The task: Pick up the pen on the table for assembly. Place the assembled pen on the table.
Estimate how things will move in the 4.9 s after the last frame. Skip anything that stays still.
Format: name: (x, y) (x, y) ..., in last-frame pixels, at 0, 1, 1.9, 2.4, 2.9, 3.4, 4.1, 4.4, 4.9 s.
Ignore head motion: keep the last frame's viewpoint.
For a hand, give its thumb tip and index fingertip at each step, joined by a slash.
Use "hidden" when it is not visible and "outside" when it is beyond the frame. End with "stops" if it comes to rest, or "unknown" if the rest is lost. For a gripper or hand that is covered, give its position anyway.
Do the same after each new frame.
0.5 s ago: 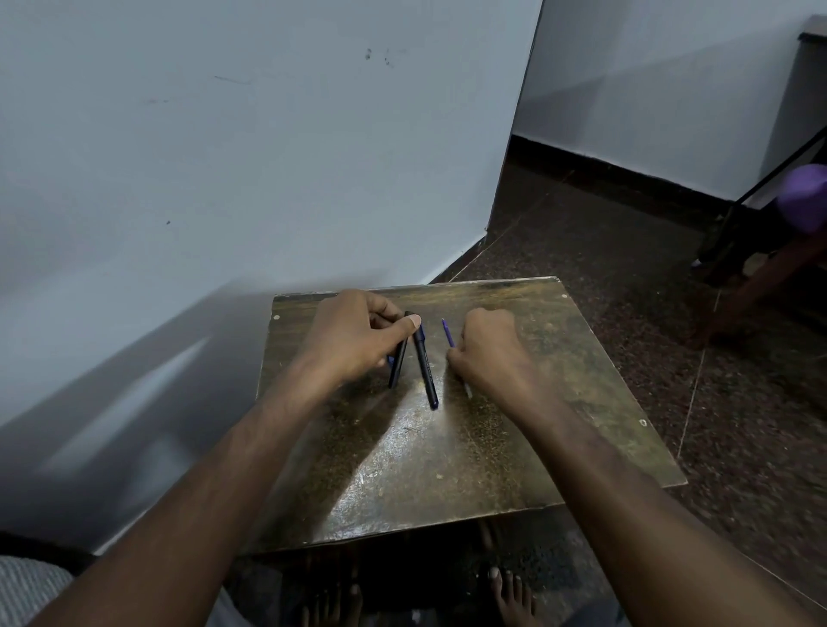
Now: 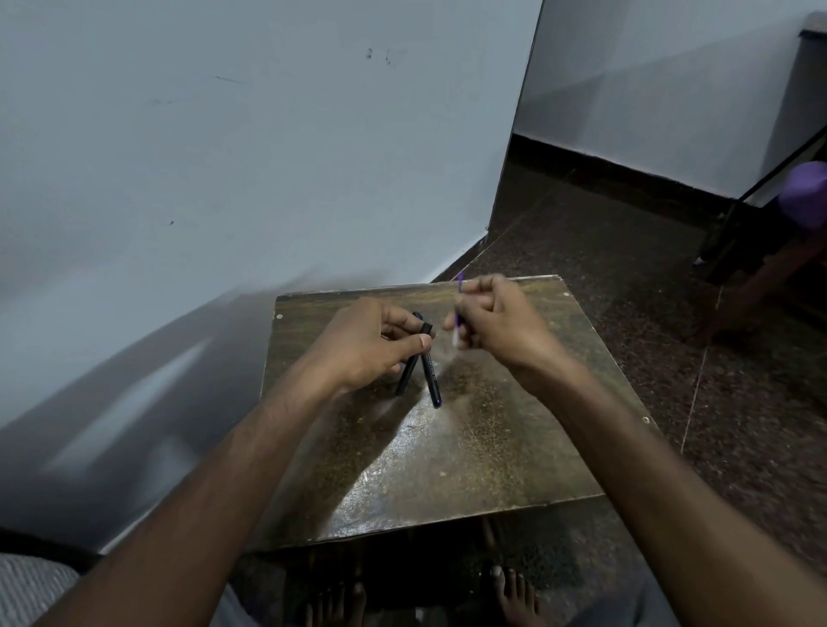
black pen barrel: (410, 365) (371, 313) (377, 336) (402, 330) (400, 331) (405, 325) (411, 348) (414, 352) (419, 359)
blue ink refill: (457, 313) (384, 265) (406, 292) (427, 305) (424, 306) hidden hidden hidden hidden
black pen grip with blue tip: hidden (392, 348) (435, 287) (466, 264) (451, 274) (435, 291) (430, 300) (431, 303) (438, 311)
left hand: (428, 339)/(432, 333) (383, 297)/(377, 288) (394, 325)/(389, 322) (412, 336)/(413, 333) (411, 336)/(414, 331) (413, 323)/(417, 318) (424, 330)/(422, 325) (427, 334)/(424, 327) (433, 339)/(428, 331)
right hand: (460, 303)/(457, 303) (406, 332)/(405, 315) (423, 314)/(439, 276) (451, 277)/(476, 254) (440, 289)/(458, 263) (428, 291)/(435, 283) (438, 280)/(424, 287) (439, 279)/(422, 286) (439, 279)/(438, 297)

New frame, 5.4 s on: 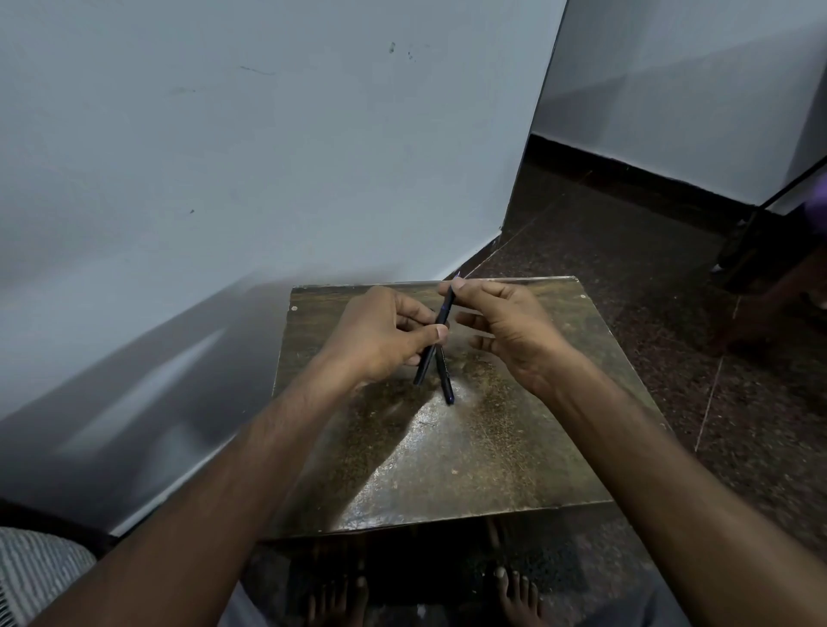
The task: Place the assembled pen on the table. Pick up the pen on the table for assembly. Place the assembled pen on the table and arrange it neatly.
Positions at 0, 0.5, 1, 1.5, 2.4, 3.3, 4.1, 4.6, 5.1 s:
black pen barrel: (429, 352) (430, 350) (424, 347) (380, 325) (411, 324) (416, 323) (417, 348) (423, 359) (430, 358)
black pen grip with blue tip: (447, 303) (451, 302) (442, 300) (398, 274) (434, 289) hidden hidden hidden hidden
black pen cap: (421, 332) (421, 332) (421, 332) (421, 332) (469, 251) (433, 288) (424, 295) (424, 325) (431, 323)
pair of blue ink refills: hidden hidden hidden (528, 341) hidden hidden hidden (530, 350) (488, 357)
left hand: (444, 329)/(440, 324) (447, 327)/(446, 324) (444, 322)/(440, 324) (396, 304)/(385, 307) (423, 325)/(419, 322) (429, 318)/(430, 322) (427, 326)/(420, 332) (432, 348)/(420, 355) (437, 347)/(424, 358)
right hand: (451, 283)/(441, 295) (459, 271)/(438, 284) (444, 267)/(444, 286) (415, 327)/(418, 294) (456, 273)/(489, 240) (443, 272)/(451, 267) (440, 284)/(447, 254) (521, 341)/(536, 350) (489, 351)/(492, 356)

